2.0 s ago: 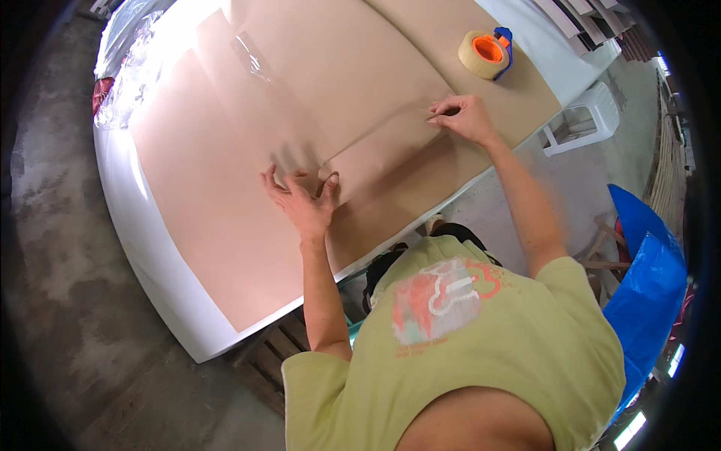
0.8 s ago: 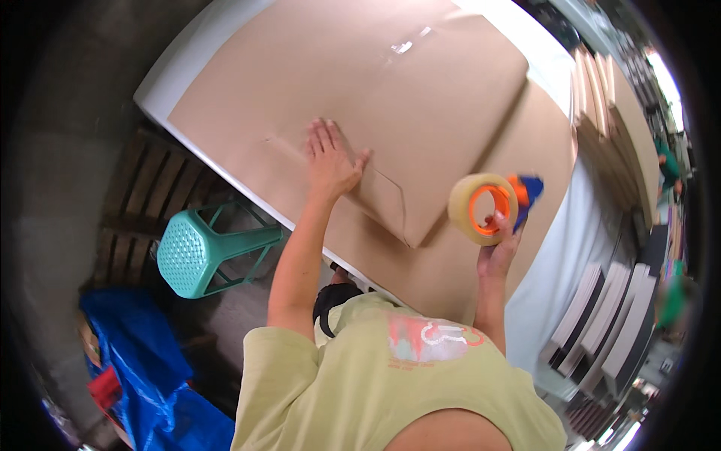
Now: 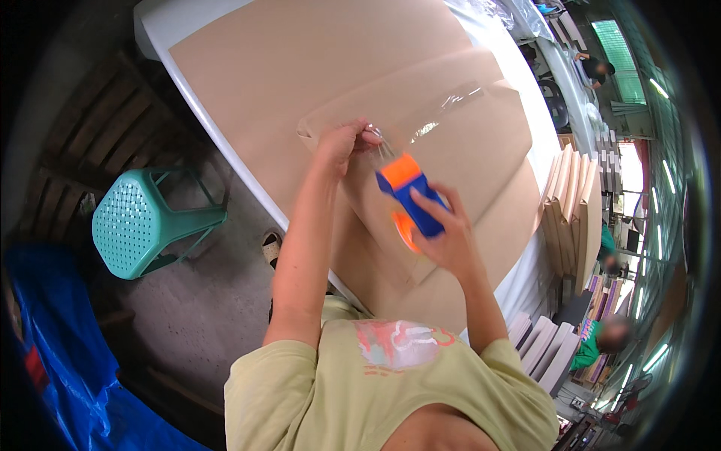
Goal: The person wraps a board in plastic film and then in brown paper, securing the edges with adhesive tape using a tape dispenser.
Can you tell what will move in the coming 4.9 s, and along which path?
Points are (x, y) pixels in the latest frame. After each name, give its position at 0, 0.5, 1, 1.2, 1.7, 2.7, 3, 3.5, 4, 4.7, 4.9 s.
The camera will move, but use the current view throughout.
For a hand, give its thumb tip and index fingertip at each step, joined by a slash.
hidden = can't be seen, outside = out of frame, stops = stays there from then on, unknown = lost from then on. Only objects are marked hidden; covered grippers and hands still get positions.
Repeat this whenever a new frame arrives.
brown paper-wrapped board package: (428, 152) (428, 152) (428, 152) (428, 152) (428, 152) (445, 145) (457, 164) (418, 151) (431, 161) (454, 161) (452, 151)
blue and orange tape dispenser: (410, 205) (402, 195) (404, 198) (406, 202) (462, 272) (466, 317) stops
left hand: (364, 117)/(374, 129) (373, 142)/(359, 106) (384, 130)/(378, 93) (382, 150)/(379, 121) (376, 108)/(347, 80) (363, 67)/(340, 77) (393, 69)/(375, 57) (334, 103)/(337, 69) (352, 55)/(352, 57) (332, 100)/(337, 68) (358, 100)/(386, 59)
right hand: (415, 222)/(415, 190) (403, 202)/(398, 177) (405, 201)/(399, 176) (405, 202)/(399, 178) (457, 265)/(453, 255) (458, 244)/(457, 237) (406, 236)/(412, 228) (431, 98)/(445, 102) (457, 153)/(469, 165) (445, 251)/(461, 249) (433, 232)/(471, 227)

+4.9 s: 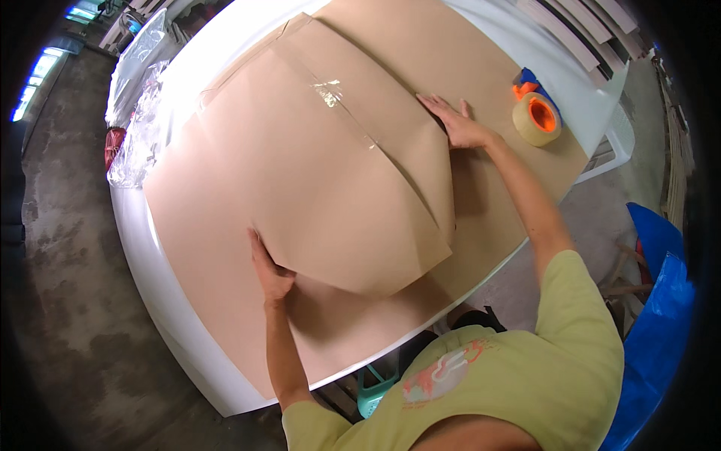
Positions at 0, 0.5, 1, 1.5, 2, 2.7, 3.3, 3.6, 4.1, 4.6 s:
brown paper-wrapped board package: (332, 152) (321, 164) (320, 166) (320, 166) (304, 176) (310, 151) (328, 129) (323, 133) (324, 132) (319, 136)
left hand: (296, 262)/(247, 234) (304, 252)/(265, 259) (327, 297)/(321, 288) (344, 255)/(297, 267) (292, 214)/(263, 191) (362, 221)/(337, 181) (359, 226)/(344, 177) (348, 223)/(340, 175) (370, 210)/(363, 170) (367, 203)/(363, 169)
right hand: (433, 149)/(424, 95) (450, 172)/(443, 126) (467, 185)/(463, 168) (449, 193)/(467, 148) (332, 197)/(298, 151) (405, 192)/(377, 154) (441, 169)/(409, 135) (398, 188)/(370, 142) (392, 181)/(371, 161) (392, 189)/(366, 156)

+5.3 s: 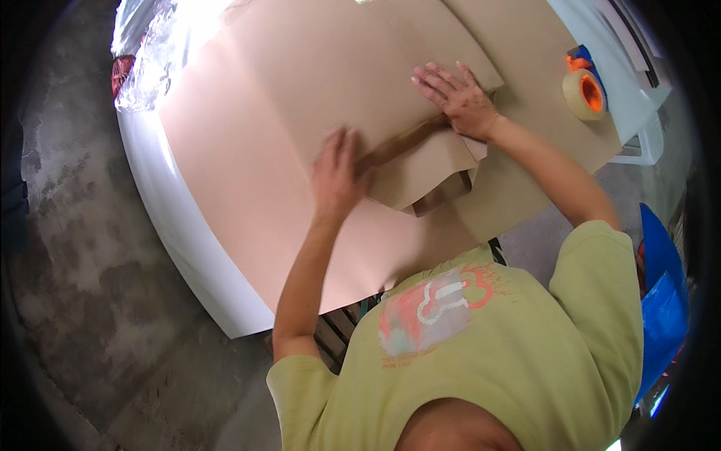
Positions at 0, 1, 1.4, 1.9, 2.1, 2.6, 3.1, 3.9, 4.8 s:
brown paper-wrapped board package: (360, 68) (353, 48) (351, 54) (338, 54) (347, 44) (348, 54) stops
blue and orange tape dispenser: (585, 88) (585, 88) (585, 88) (585, 88) (585, 88) (585, 88) (571, 84) (342, 136) (378, 94)
left hand: (365, 161)/(361, 128) (349, 149)/(358, 121) (351, 177)/(350, 141) (357, 127)/(319, 117) (379, 111)/(345, 99) (380, 92)/(330, 113) (384, 77)/(330, 101) (298, 147)/(316, 101) (322, 115)/(276, 151)
right hand: (447, 104)/(416, 80) (444, 107)/(425, 101) (458, 101)/(452, 87) (447, 91)/(452, 53) (448, 85)/(455, 19) (522, 66)/(538, 16) (578, 82)/(565, 52) (356, 111)/(317, 114) (393, 90)/(362, 96)

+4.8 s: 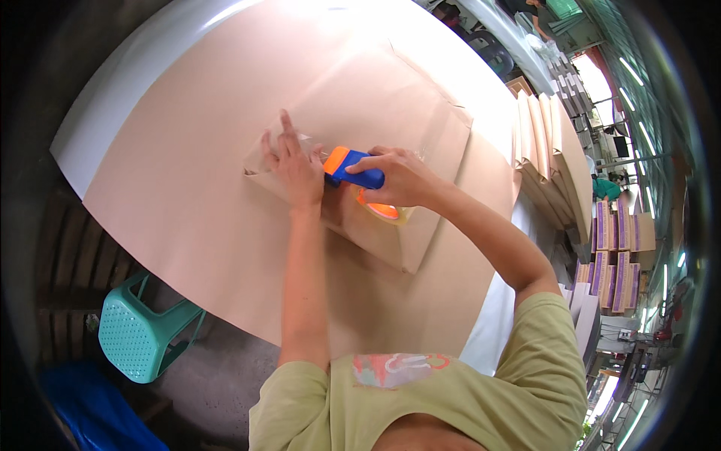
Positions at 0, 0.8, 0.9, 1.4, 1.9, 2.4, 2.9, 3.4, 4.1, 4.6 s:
brown paper-wrapped board package: (372, 147) (372, 147) (372, 147) (372, 147) (373, 140) (416, 143) (474, 77) (497, 73) (565, 173) (572, 182)
blue and orange tape dispenser: (366, 184) (371, 189) (405, 213) (504, 270) (476, 286) (479, 293) stops
left hand: (316, 146)/(277, 114) (303, 138)/(302, 114) (299, 137)/(297, 113) (308, 136)/(298, 108) (263, 123)/(265, 112) (230, 46)/(306, 56) unknown
right hand: (370, 195)/(353, 173) (374, 193)/(358, 176) (406, 217)/(390, 200) (490, 264)/(489, 263) (470, 277)/(485, 269) (527, 265)/(513, 221) (557, 199)/(575, 173) (502, 201)/(513, 193) (589, 211)/(582, 209) (589, 252)/(586, 246)

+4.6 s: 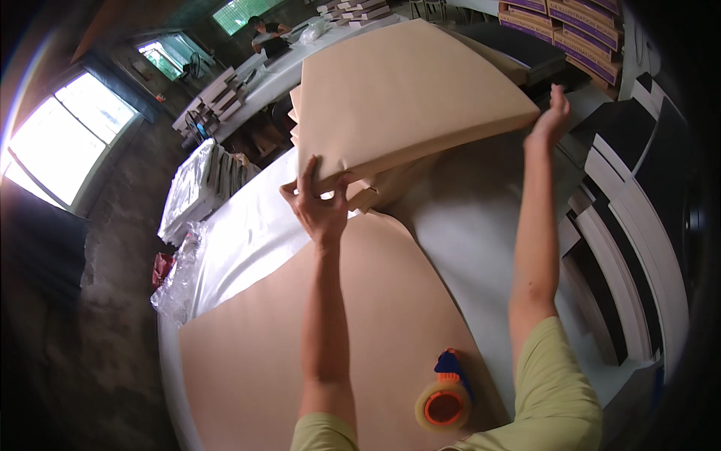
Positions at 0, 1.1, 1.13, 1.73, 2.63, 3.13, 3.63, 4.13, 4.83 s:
brown paper-wrapped board package: (406, 96) (373, 73) stops
left hand: (348, 179)/(314, 163) outside/(572, 441) outside/(584, 447) (558, 441)/(555, 428) unknown
right hand: (541, 78)/(533, 74) outside outside outside unknown

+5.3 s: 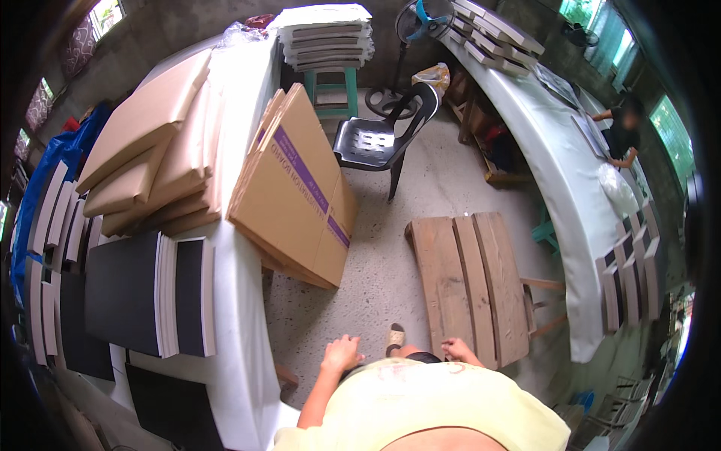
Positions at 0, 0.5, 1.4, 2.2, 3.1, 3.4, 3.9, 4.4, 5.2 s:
black plastic chair: (383, 138) (383, 138) (401, 134) (430, 145) (430, 145) hidden hidden hidden hidden
plastic-wrapped black board bundle: (321, 17) (321, 17) (321, 17) (321, 17) (313, 16) (311, 14) (311, 26) (309, 19) outside
left hand: (364, 358)/(359, 338) (378, 209)/(373, 195) unknown
right hand: (441, 346)/(441, 343) (437, 161)/(440, 165) (441, 123)/(447, 123) (480, 139)/(487, 141) (360, 23)/(369, 21) (360, 15)/(364, 7) (316, 12)/(324, 19) (316, 3)/(323, 2) outside

